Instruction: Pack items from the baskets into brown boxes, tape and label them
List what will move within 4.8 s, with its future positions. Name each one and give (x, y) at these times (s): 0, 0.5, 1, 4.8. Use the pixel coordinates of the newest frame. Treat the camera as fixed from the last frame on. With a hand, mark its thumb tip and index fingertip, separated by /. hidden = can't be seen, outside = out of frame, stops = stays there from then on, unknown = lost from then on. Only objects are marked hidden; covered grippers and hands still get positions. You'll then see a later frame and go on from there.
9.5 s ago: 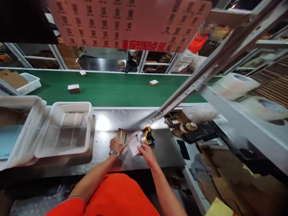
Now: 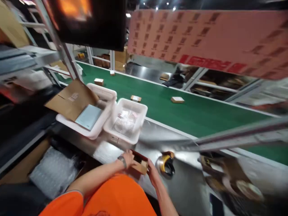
yellow tape dispenser: (166, 164) (165, 164) (164, 164) (170, 159)
left hand: (141, 164)/(135, 156) (133, 157)/(133, 153) (134, 159)/(136, 152) (136, 166)/(134, 159)

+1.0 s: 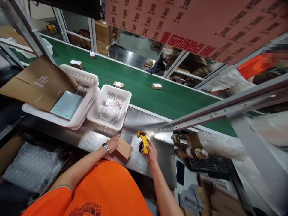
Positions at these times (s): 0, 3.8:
yellow tape dispenser: (144, 143) (149, 138)
left hand: (119, 142)/(121, 137) (121, 148)/(119, 143)
right hand: (146, 143)/(146, 139) (135, 139)/(135, 140)

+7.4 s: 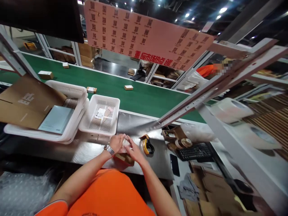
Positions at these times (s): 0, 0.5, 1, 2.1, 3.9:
folding brown cardboard box: (125, 158) (125, 158) (128, 161) (121, 149) (124, 150)
bubble-wrapped item: (125, 145) (132, 148) (128, 157) (122, 150) (123, 149)
left hand: (124, 136)/(125, 141) (128, 157)/(129, 137) (123, 163)/(129, 151) (118, 157)/(122, 140) (119, 153)/(118, 148)
right hand: (124, 147)/(125, 137) (134, 154)/(131, 152) unknown

